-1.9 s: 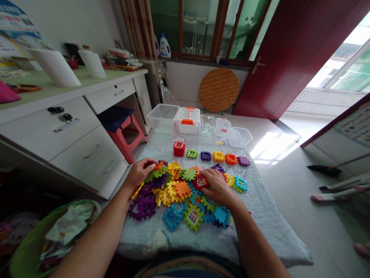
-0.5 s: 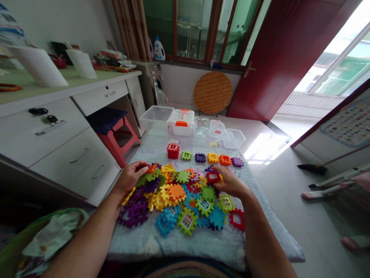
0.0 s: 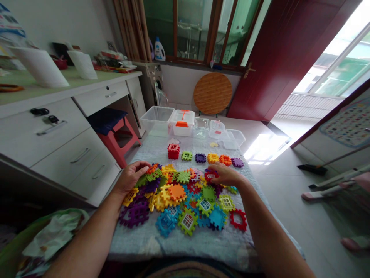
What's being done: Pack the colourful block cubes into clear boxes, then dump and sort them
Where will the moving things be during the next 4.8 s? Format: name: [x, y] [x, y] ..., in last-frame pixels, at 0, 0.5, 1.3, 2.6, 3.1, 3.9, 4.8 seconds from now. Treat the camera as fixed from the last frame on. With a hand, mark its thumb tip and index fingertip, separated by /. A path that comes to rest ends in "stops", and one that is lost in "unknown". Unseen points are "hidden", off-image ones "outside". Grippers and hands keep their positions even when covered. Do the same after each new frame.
red window tile: [212, 177] [214, 175] [212, 174] [172, 145] stops
lime green frame tile: [153, 175] [153, 175] [153, 175] [153, 175] [153, 175] [147, 169] [153, 175]
right hand: [212, 181]/[207, 173] [215, 179]/[208, 169] [215, 182]/[207, 173] [177, 153]/[175, 139] [237, 183]/[236, 179] [241, 183]/[240, 182] [240, 183]/[239, 183]

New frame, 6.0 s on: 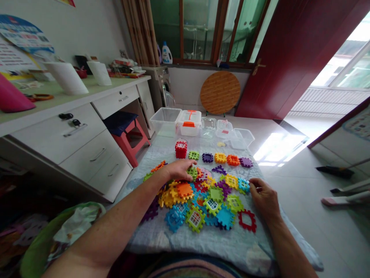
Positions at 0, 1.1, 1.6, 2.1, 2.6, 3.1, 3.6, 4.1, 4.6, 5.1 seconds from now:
lime green frame tile: [192, 171] [197, 158] [198, 155] [197, 156] [194, 154] stops
left hand: [191, 180]/[198, 165] [194, 165]/[199, 157] [192, 157]/[197, 154] [191, 159]/[198, 156] [198, 157]/[205, 146] [167, 168]/[166, 163] [162, 167]/[162, 164] [160, 168]/[160, 162] [161, 166]/[160, 163] [163, 165]/[159, 163]

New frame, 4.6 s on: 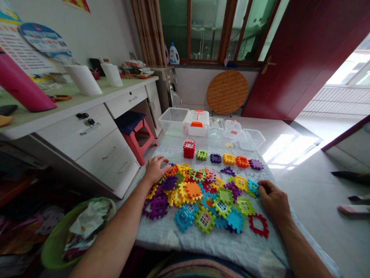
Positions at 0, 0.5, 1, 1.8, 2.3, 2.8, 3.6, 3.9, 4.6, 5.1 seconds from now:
dark purple solid tile: [169, 183] [169, 183] [169, 183] [173, 184] [172, 184] [200, 177] [202, 176] [204, 176] [213, 160] [221, 157]
left hand: [169, 165]/[168, 162] [172, 165]/[168, 163] [172, 162]/[170, 158] [175, 185]/[186, 173] [169, 191]/[181, 182] [198, 172]/[205, 171] [200, 183]/[204, 170] [203, 184]/[205, 171] [210, 167]/[214, 154] [217, 162]/[219, 156]

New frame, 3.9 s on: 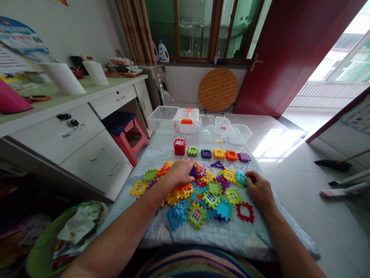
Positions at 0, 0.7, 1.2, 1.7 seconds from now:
dark purple solid tile: [193, 171] [201, 154] [210, 152] [210, 153]
left hand: [193, 178]/[195, 166] [200, 162]/[203, 149] [207, 157]/[209, 151] [205, 158]/[209, 153]

